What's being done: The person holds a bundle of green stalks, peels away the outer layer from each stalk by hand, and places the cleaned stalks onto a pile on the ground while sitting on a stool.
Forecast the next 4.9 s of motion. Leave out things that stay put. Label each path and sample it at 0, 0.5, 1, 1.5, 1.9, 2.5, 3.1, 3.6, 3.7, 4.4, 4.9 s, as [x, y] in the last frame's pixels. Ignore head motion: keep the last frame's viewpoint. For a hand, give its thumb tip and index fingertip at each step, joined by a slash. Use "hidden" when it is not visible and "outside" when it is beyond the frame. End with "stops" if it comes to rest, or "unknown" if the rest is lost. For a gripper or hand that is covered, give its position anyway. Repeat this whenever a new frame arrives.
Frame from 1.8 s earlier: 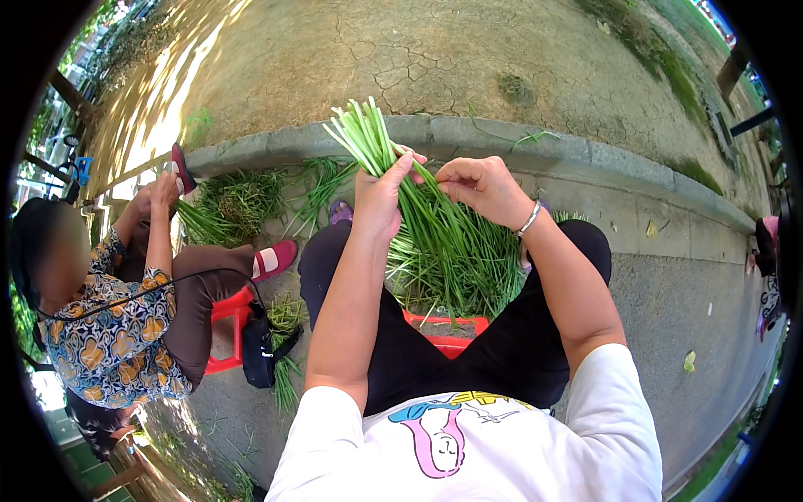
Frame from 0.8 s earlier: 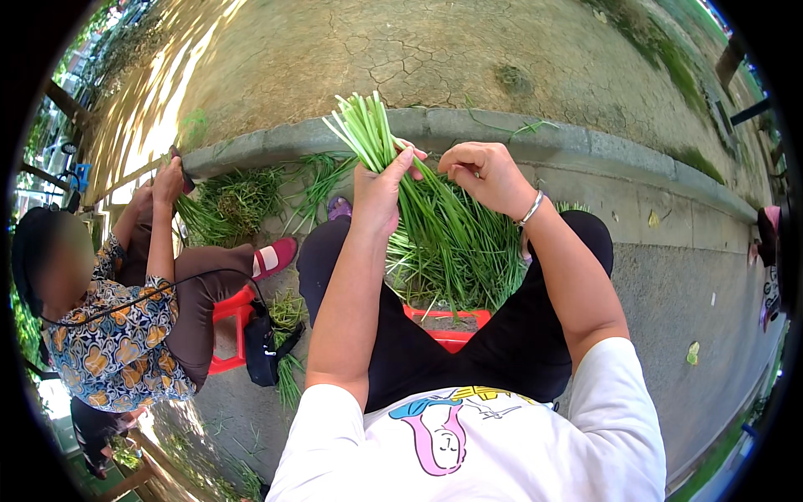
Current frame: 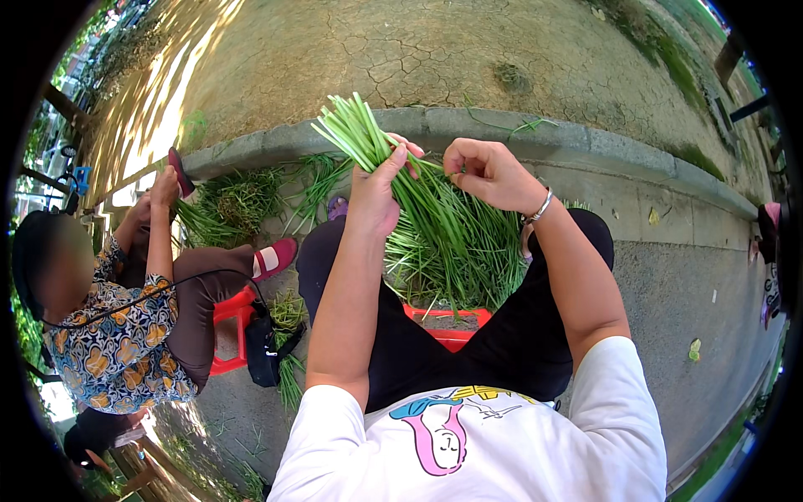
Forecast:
large bundle of green stalks: [406, 186] [406, 186] [412, 190] [405, 189] [404, 190] [377, 192] [353, 190] [356, 188] [352, 191] [429, 206] [416, 208]
small bunch of green stalks: hidden hidden hidden hidden hidden hidden hidden hidden hidden [446, 180] [478, 178]
left hand: [407, 148]/[404, 142] [399, 145]/[398, 141] [418, 153]/[416, 148] [403, 145]/[402, 146] [400, 144]/[395, 145] [349, 137]/[343, 140] [287, 150]/[287, 154] [287, 152]/[288, 149] [290, 152]/[292, 147] [448, 173]/[447, 166] [433, 172]/[432, 170]
right hand: [460, 181]/[455, 172] [442, 175]/[438, 167] [450, 170]/[445, 170] [476, 126]/[473, 116] [434, 178]/[425, 175] [450, 171]/[437, 189] [493, 167]/[479, 187] [508, 170]/[493, 189] [502, 174]/[488, 194] [449, 150]/[438, 149] [451, 156]/[452, 152]

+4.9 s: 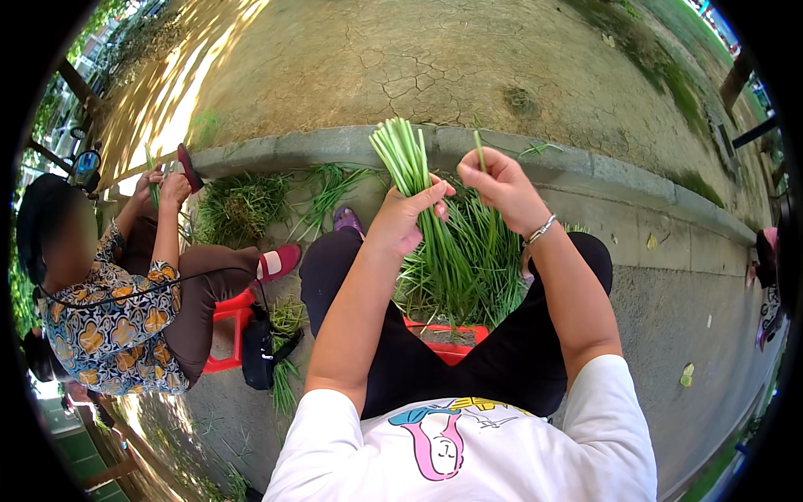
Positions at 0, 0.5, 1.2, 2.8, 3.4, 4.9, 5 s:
large bundle of green stalks: [427, 220] [422, 200] [438, 218] [431, 219] [416, 210] [424, 225] [424, 224]
small bunch of green stalks: [487, 195] [492, 194] [499, 193] [501, 209] [492, 217] [504, 189] [505, 189]
left hand: [444, 187]/[444, 185] [421, 168]/[422, 163] [451, 186]/[454, 183] [444, 184]/[444, 181] [418, 170]/[421, 170] [440, 187]/[439, 182] [440, 187]/[440, 182]
right hand: [464, 172]/[464, 168] [420, 230]/[429, 184] [476, 160]/[480, 165] [470, 193]/[468, 190] [467, 195]/[463, 194] [519, 130]/[507, 134] [521, 128]/[509, 133]

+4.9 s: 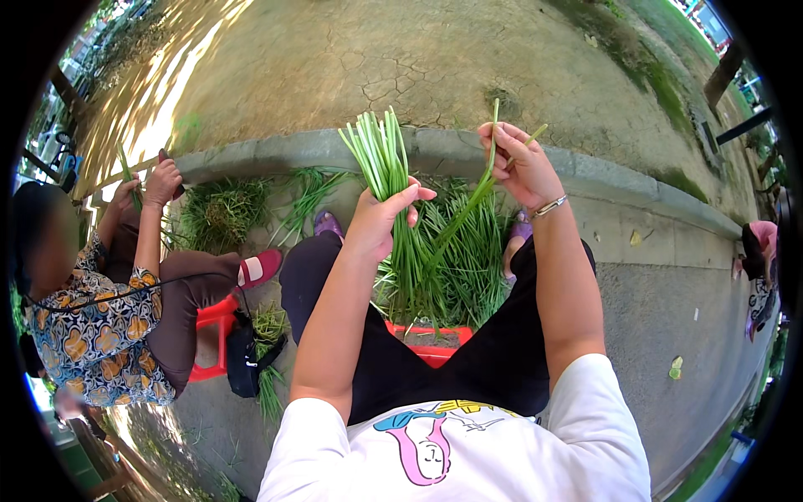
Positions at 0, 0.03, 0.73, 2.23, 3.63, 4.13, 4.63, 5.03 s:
large bundle of green stalks: [401, 226] [402, 225] [402, 227] [413, 232] [388, 221] [369, 217] [410, 233] [410, 231]
small bunch of green stalks: [483, 188] [484, 188] [490, 177] [474, 195] [506, 164] [534, 166] [467, 204] [468, 206]
left hand: [418, 187]/[417, 183] [418, 187]/[417, 183] [420, 190]/[421, 186] [437, 204]/[438, 197] [411, 193]/[412, 190] [380, 174]/[381, 172] [429, 202]/[433, 199] [428, 198]/[436, 192]
right hand: [498, 128]/[485, 133] [500, 127]/[487, 132] [526, 112]/[514, 125] [464, 150]/[458, 153] [557, 113]/[547, 110] [580, 118]/[570, 118] [448, 154]/[448, 161] [449, 163]/[447, 171]

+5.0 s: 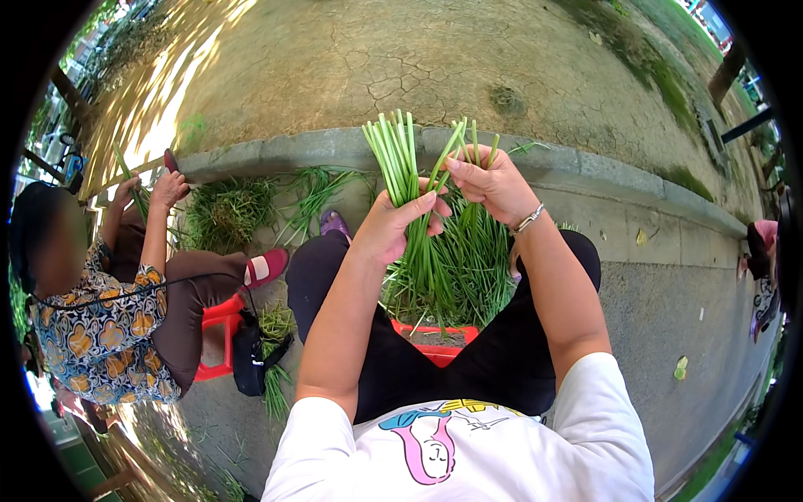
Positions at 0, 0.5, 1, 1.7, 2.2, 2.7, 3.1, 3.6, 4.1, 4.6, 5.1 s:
large bundle of green stalks: [417, 228] [414, 228] [416, 229] [403, 222] [396, 221] [390, 223] [391, 225] [403, 218] stops
small bunch of green stalks: [474, 203] [475, 202] [472, 205] [496, 186] [491, 198] [495, 203] [513, 180] [484, 199] [472, 208] stops
left hand: [434, 195]/[442, 190] [432, 190]/[432, 182] [436, 193]/[440, 188] [430, 193]/[428, 190] [420, 192]/[420, 192] [420, 196]/[419, 197] [424, 200]/[424, 196] [421, 182]/[421, 180] stops
right hand: [454, 160]/[453, 168] [459, 158]/[454, 159] [448, 182]/[444, 179] [473, 176]/[471, 157] [471, 191]/[469, 183] [468, 194]/[473, 194] [478, 161]/[481, 157] [458, 166]/[457, 165] [441, 171]/[438, 172] [446, 174]/[445, 177] [450, 176]/[447, 175]

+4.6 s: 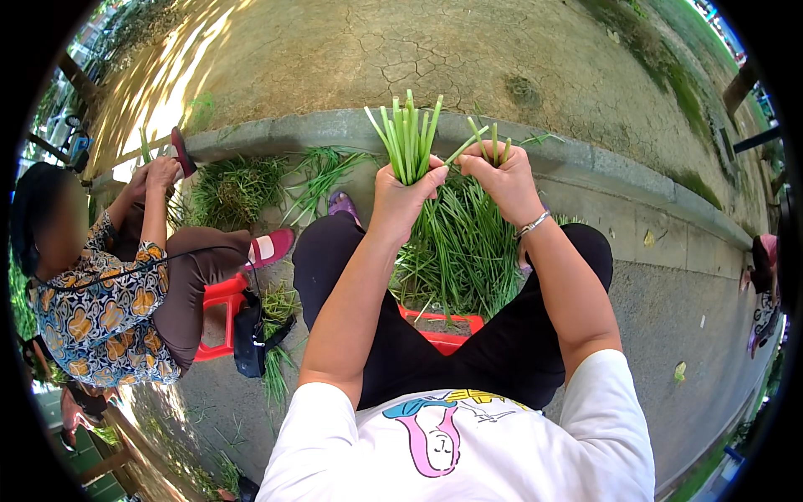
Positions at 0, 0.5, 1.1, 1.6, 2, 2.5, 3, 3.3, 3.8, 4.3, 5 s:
large bundle of green stalks: [420, 207] [419, 206] [424, 211] [407, 206] [398, 201] [416, 207] [423, 212] stops
small bunch of green stalks: [491, 195] [488, 196] [494, 196] [494, 201] [510, 190] [517, 179] [489, 194] [491, 193] [494, 193] stops
left hand: [445, 171]/[443, 165] [441, 169]/[440, 165] [448, 175]/[446, 173] [432, 165]/[429, 164] [412, 156]/[409, 156] [433, 165]/[437, 168] [446, 175]/[449, 177] [447, 176]/[449, 178] stops
right hand: [464, 160]/[462, 162] [467, 162]/[464, 161] [473, 166]/[469, 166] [482, 174]/[476, 175] [509, 166]/[505, 166] [494, 133]/[494, 132] [462, 164]/[456, 163] [464, 165]/[458, 163] [467, 163]/[463, 166] [468, 161]/[467, 162] [471, 154]/[465, 151]

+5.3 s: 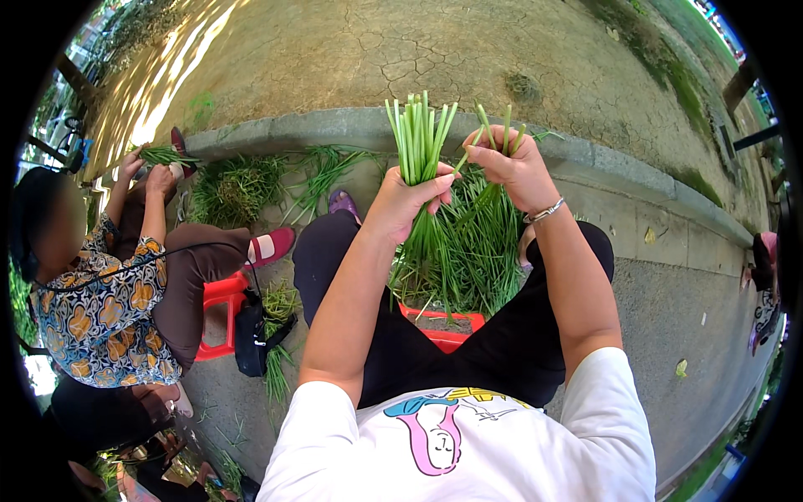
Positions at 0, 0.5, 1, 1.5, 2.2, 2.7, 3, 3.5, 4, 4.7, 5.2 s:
small bunch of green stalks: [494, 188] [509, 185] [512, 182] [511, 179] [500, 188] [498, 190] [499, 189] [503, 188] [506, 185] [557, 140] [485, 190]
left hand: [451, 178]/[454, 173] [442, 171]/[442, 164] [446, 175]/[448, 174] [447, 174]/[449, 171] [446, 171]/[450, 169] [447, 172]/[450, 169] [446, 171]/[449, 168] [443, 169]/[446, 167] [432, 164]/[435, 164] unknown
right hand: [475, 149]/[471, 147] [483, 148]/[480, 142] [484, 147]/[482, 144] [486, 145]/[483, 141] [470, 156]/[467, 154] [468, 157]/[468, 157] [474, 157]/[470, 156] [483, 154]/[478, 158] [490, 151]/[486, 157] [536, 119]/[538, 110] [459, 148]/[456, 154]

